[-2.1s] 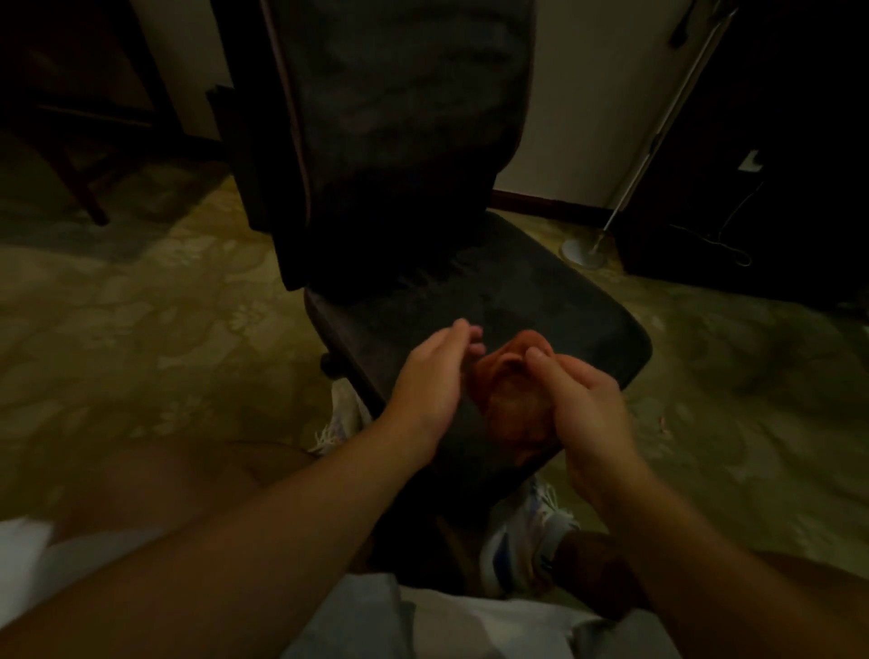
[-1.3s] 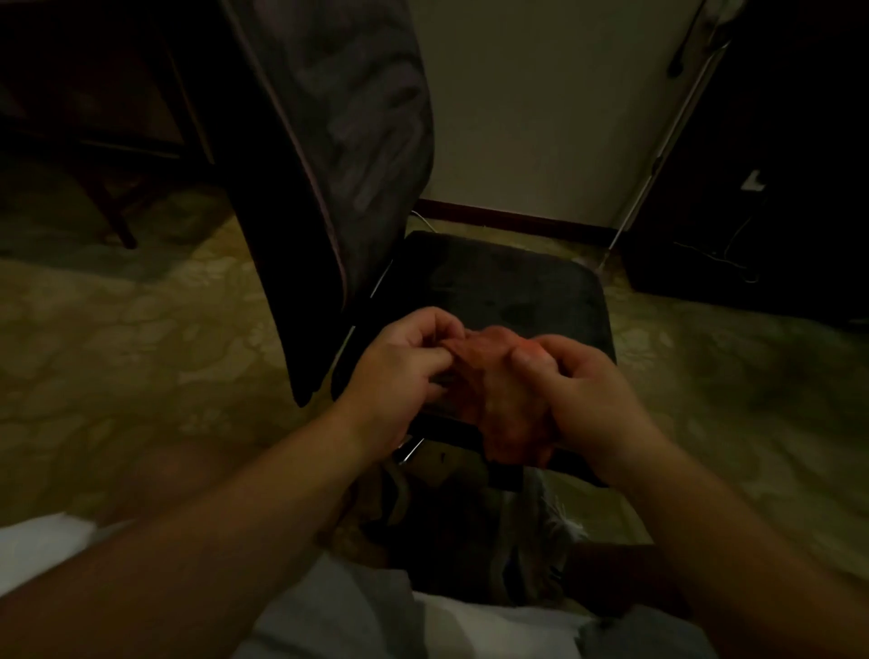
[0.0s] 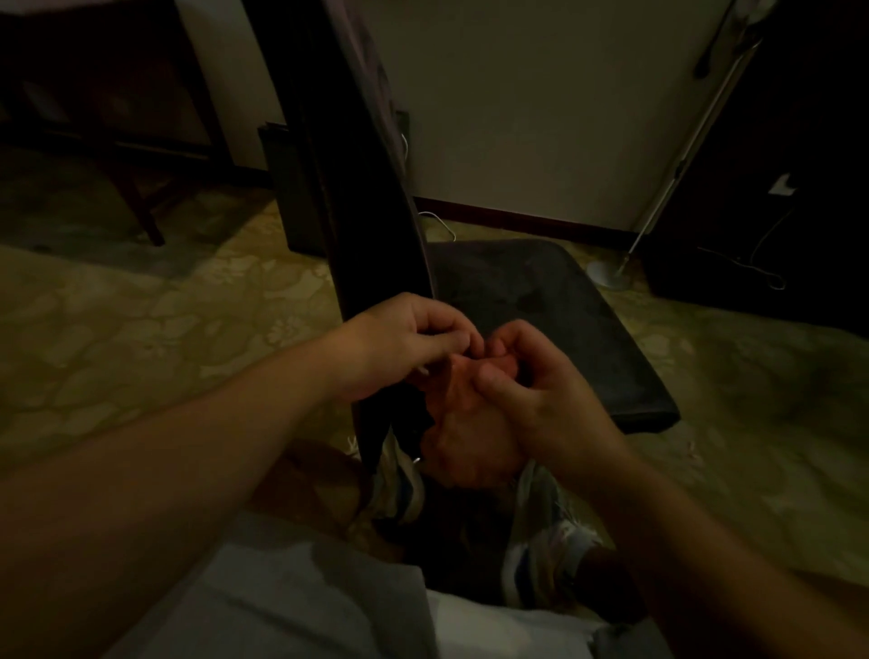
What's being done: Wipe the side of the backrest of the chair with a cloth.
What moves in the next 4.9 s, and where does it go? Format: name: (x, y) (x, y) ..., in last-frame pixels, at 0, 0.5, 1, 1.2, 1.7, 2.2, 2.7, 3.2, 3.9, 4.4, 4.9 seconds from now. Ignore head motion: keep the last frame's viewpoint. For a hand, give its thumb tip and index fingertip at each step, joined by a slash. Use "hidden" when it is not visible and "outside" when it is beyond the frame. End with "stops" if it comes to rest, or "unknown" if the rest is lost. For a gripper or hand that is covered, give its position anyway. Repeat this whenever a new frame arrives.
orange-red cloth: (468, 424) (482, 394) (498, 289) (494, 282) (469, 359) (372, 397) (362, 400) (356, 401) (379, 403) (390, 402) (408, 375)
dark swivel chair: (401, 272) (401, 272) (401, 272) (326, 161) (358, 222) (393, 238) (408, 239) (406, 245) stops
left hand: (478, 340)/(487, 352) (460, 347)/(499, 314) (408, 241)/(410, 194) (384, 264)/(394, 228) (364, 299)/(346, 270) (348, 285)/(325, 281) (353, 290)/(329, 279) (356, 290)/(329, 277) (360, 305)/(341, 286) (368, 314)/(346, 290) (367, 311)/(347, 294)
right hand: (471, 369)/(487, 368) (494, 371)/(448, 341) (486, 243)/(468, 240) (490, 207)/(479, 228) (457, 330)/(449, 327) (377, 368)/(372, 364) (361, 363)/(361, 362) (355, 362)/(358, 361) (379, 358)/(369, 365) (390, 351)/(380, 354) (410, 327)/(397, 330)

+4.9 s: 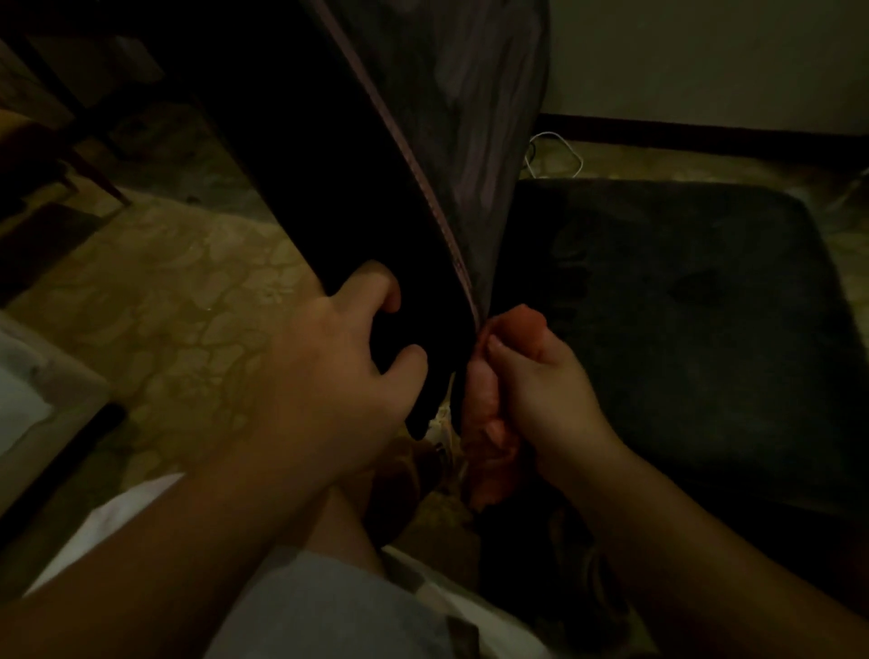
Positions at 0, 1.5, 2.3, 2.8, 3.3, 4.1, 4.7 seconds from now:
orange-red cloth: (486, 408) (539, 320) (510, 314) (485, 235) (391, 25) outside outside
dark swivel chair: (472, 251) (440, 195) (392, 141) (359, 120) (293, 78) outside outside
left hand: (420, 341)/(396, 312) (404, 306)/(400, 234) (332, 211)/(309, 150) (315, 212)/(300, 149) (261, 118)/(262, 45) (144, 20)/outside (167, 67)/outside
right hand: (493, 341)/(475, 343) (518, 336)/(507, 316) (493, 342)/(481, 324) (457, 265)/(445, 248) (355, 70)/(360, 64) (340, 38)/(351, 64) outside

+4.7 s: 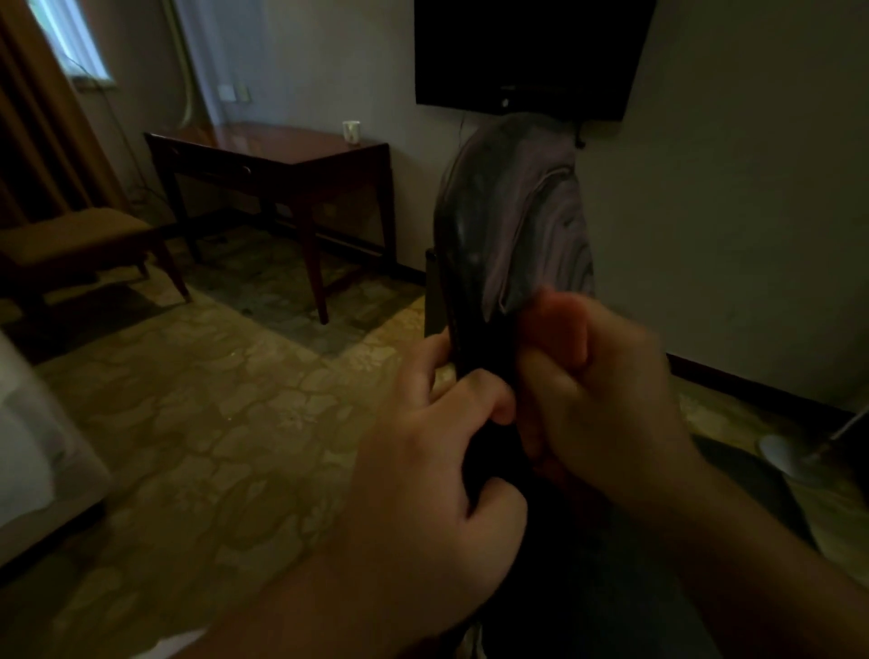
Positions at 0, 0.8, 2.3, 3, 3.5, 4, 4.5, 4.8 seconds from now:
orange-red cloth: (550, 334) (549, 400) outside outside outside outside outside outside
dark swivel chair: (516, 455) (521, 475) (768, 510) outside outside outside outside outside
left hand: (501, 481)/(518, 429) (500, 462)/(516, 409) outside/(827, 648) outside outside outside outside outside
right hand: (522, 347)/(526, 356) (527, 415)/(527, 414) outside outside outside outside outside outside

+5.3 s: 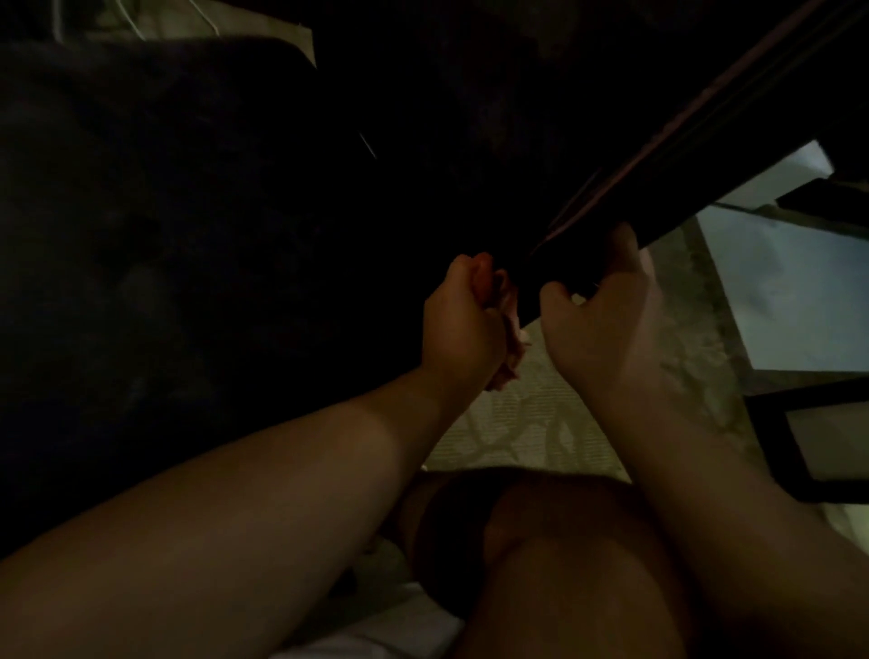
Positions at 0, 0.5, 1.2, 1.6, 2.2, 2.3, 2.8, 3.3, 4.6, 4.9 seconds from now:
orange-red cloth: (505, 312) (492, 301) (485, 312) (485, 315) (495, 316) (513, 304) (500, 288) (477, 342) (739, 238) (617, 295)
dark swivel chair: (434, 163) (444, 166) (454, 171) (467, 169) (475, 174) (476, 174) (488, 174) (519, 184) outside outside
left hand: (480, 312)/(494, 286) (493, 307)/(496, 301) (489, 300)/(487, 294) (484, 302)/(491, 298) (502, 303)/(501, 307) (506, 297)/(512, 299) (495, 294)/(510, 288) (477, 334)/(492, 321) (863, 152)/(701, 239) (689, 223)/(591, 276)
right hand: (558, 278)/(580, 224) (557, 281)/(573, 232) (558, 295)/(565, 255) (568, 299)/(575, 247) (574, 307)/(564, 284) (576, 307)/(564, 289) (572, 319)/(562, 298) (617, 382)/(598, 326) outside outside

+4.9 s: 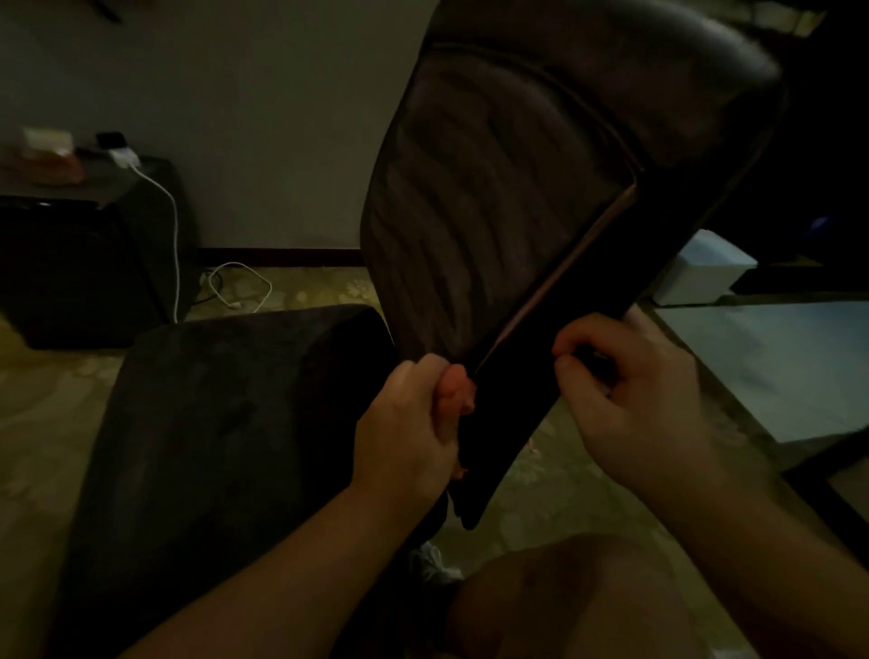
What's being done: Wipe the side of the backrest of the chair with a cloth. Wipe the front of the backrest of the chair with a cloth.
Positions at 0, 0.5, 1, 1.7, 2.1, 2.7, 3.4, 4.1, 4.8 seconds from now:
orange-red cloth: (456, 397) (441, 415) (493, 351) (499, 344) (513, 335) (645, 173) (494, 351) (303, 470) (311, 458)
dark swivel chair: (448, 323) (443, 328) (444, 295) (439, 291) (435, 277) (398, 288) (424, 301) (376, 322) (337, 329)
left hand: (460, 371)/(453, 392) (444, 406)/(443, 408) (497, 336)/(492, 351) (505, 333)/(493, 348) (521, 326)/(509, 339) (642, 157)/(630, 168) (503, 337)/(491, 350) (273, 427)/(275, 424) (236, 513)/(216, 468)
right hand: (566, 355)/(559, 359) (557, 366)/(556, 363) (560, 365)/(562, 359) (556, 373)/(557, 365) (557, 371)/(558, 363) (560, 367)/(559, 360) (560, 351)/(563, 340) (388, 453)/(416, 425) (334, 479)/(340, 428)

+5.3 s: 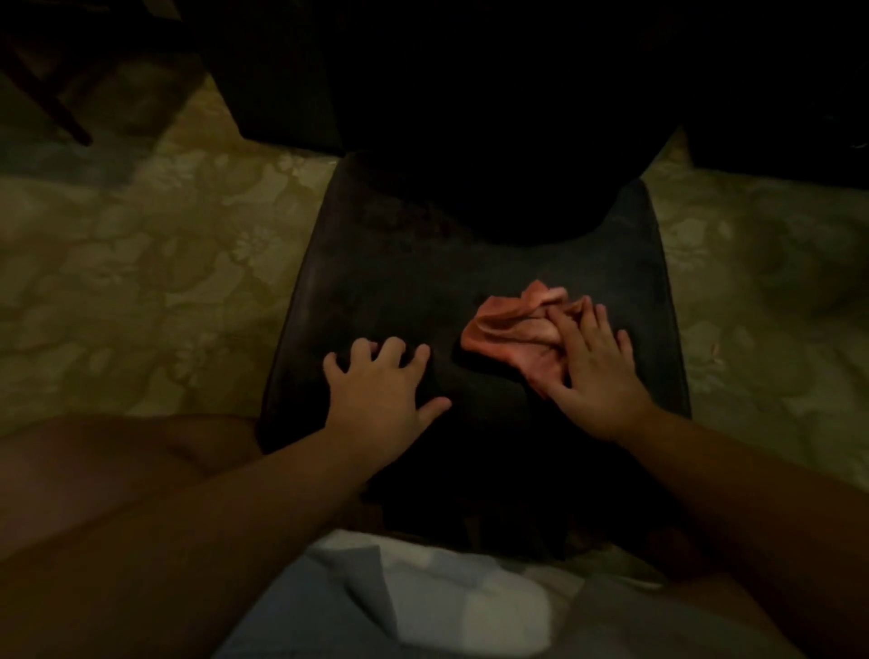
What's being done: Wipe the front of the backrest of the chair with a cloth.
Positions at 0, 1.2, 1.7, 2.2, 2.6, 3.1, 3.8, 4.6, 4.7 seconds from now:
orange-red cloth: (524, 333) (514, 387) (555, 159) (609, 114) outside outside hidden outside outside
dark swivel chair: (489, 204) (505, 237) (505, 237) (505, 237) (505, 237) (505, 237) (505, 237) outside outside
left hand: (451, 398)/(426, 342) (463, 387)/(482, 342) (557, 82)/(558, 119) (591, 34)/outside outside outside unknown
right hand: (539, 369)/(555, 306) (525, 390)/(533, 387) (577, 131)/(555, 130) outside outside unknown

